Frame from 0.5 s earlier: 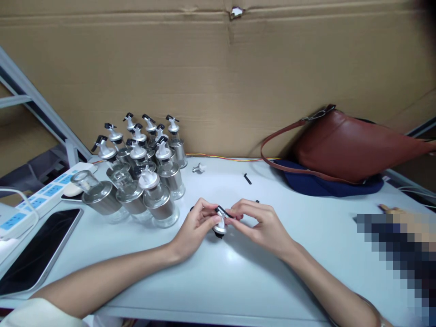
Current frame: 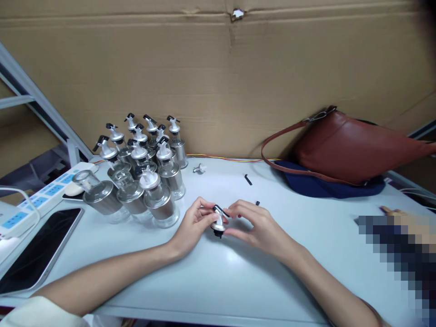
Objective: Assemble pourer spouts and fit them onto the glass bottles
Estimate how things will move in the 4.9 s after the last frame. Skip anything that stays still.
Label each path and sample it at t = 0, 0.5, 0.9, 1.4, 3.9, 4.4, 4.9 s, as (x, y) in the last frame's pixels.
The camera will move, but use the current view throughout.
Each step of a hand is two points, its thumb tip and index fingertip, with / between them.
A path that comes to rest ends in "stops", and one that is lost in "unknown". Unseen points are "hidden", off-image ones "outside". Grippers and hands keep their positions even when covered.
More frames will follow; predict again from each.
silver pourer spout with black base: (218, 223) (224, 218) (224, 222) (228, 226) hidden hidden (237, 248)
black spout lever: (220, 210) (223, 202) (223, 206) (233, 216) hidden hidden (245, 239)
glass bottle with steel sleeve: (132, 195) (132, 195) (132, 195) (132, 195) hidden (245, 271) (250, 291)
left hand: (223, 212)/(210, 211) (224, 222)/(219, 203) (227, 231)/(224, 226) (185, 240)/(190, 226) unknown
right hand: (223, 234)/(226, 219) (235, 218)/(240, 221) (228, 233)/(223, 209) (228, 246)/(227, 215) unknown

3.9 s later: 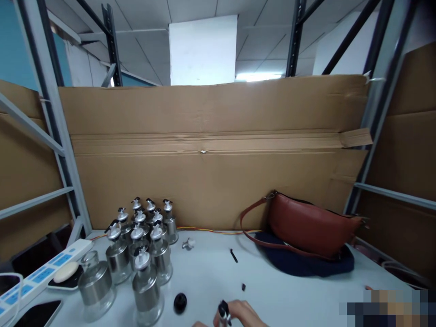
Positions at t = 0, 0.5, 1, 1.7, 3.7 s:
silver pourer spout with black base: hidden hidden outside outside (112, 268)
black spout lever: hidden hidden (217, 326) outside (108, 258)
glass bottle with steel sleeve: hidden outside outside outside (115, 303)

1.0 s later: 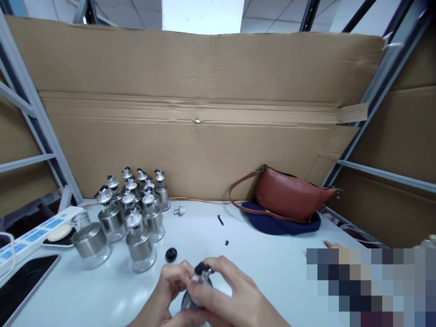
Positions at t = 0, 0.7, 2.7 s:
silver pourer spout with black base: (200, 282) (203, 288) (103, 226)
black spout lever: (202, 268) (202, 276) (98, 218)
glass bottle with steel sleeve: (194, 304) outside (109, 254)
right hand: (198, 295)/(190, 279) (202, 314)/(187, 297) unknown

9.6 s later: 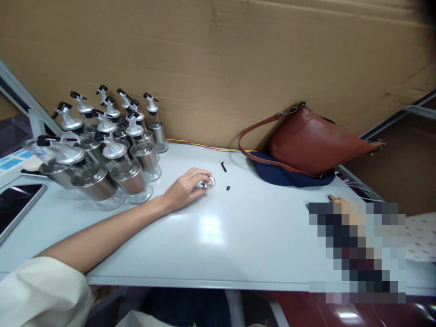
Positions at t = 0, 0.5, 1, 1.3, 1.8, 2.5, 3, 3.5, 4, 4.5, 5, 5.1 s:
small black spout tip: (228, 188) (228, 188) (229, 188) (228, 184) (215, 187) (214, 188) (214, 189) (217, 182) hidden hidden hidden hidden
silver pourer spout body: (208, 183) (208, 185) (207, 188) (205, 186) (205, 186) (205, 185) (206, 186) (209, 181) (211, 182) (213, 183) (217, 183) (217, 183)
left hand: (206, 186)/(209, 186) (208, 188)/(210, 187) (210, 190)/(209, 190) (209, 189)/(209, 185) (208, 188)/(205, 185) (208, 190)/(208, 176) (208, 191)/(210, 177) (206, 190)/(211, 176) (211, 192)/(210, 182) (210, 193)/(211, 184) (209, 197)/(214, 184) (207, 195)/(213, 185)

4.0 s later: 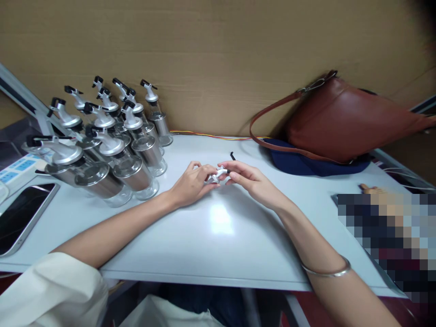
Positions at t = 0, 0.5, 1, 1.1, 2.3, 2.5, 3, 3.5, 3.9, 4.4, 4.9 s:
silver pourer spout body: (219, 175) (221, 176) (226, 176) (226, 176) (208, 163) (210, 165) (208, 167) (211, 168) (212, 168) (213, 173) (213, 177)
round black stopper: hidden hidden hidden hidden (198, 188) (203, 192) (225, 173) (230, 167) (226, 169) (221, 174) (220, 177)
left hand: (219, 186)/(217, 175) (218, 186)/(219, 177) (217, 191)/(222, 177) (215, 189)/(222, 178) (208, 165)/(200, 166) (210, 170)/(201, 167) (217, 173)/(206, 164) (223, 177)/(214, 167) (219, 171)/(216, 169) (215, 167)/(218, 179) (216, 171)/(216, 182)
right hand: (227, 173)/(218, 168) (227, 174)/(218, 172) (227, 168)/(220, 172) (228, 167)/(222, 170) (207, 198)/(196, 193) (207, 199)/(198, 190) (220, 179)/(222, 169) (228, 174)/(229, 165) (227, 175)/(224, 169) (222, 177)/(223, 173) (220, 181)/(224, 181)

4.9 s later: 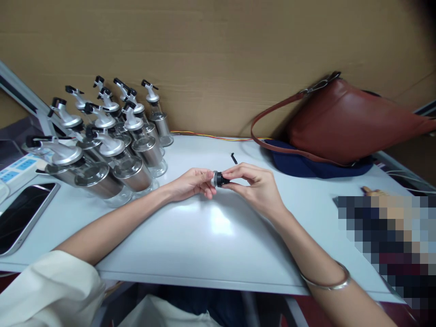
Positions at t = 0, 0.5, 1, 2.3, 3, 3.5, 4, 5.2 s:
silver pourer spout body: (213, 179) (214, 180) (215, 173) (219, 182) (217, 187) (217, 187) (217, 178) (220, 178)
black spout lever: (234, 158) (234, 158) (234, 158) (234, 158) (234, 158) (234, 158) (234, 158) (227, 164)
left hand: (216, 172)/(216, 183) (218, 175)/(212, 184) (215, 164)/(219, 166) (223, 181)/(218, 175) (222, 192)/(214, 181) (221, 191)/(213, 182) (222, 184)/(217, 172) (222, 193)/(218, 182)
right hand: (220, 183)/(224, 182) (219, 182)/(222, 186) (225, 176)/(220, 170) (222, 181)/(219, 175) (221, 189)/(221, 182) (220, 190)/(221, 182) (225, 178)/(229, 178) (231, 171)/(237, 174)

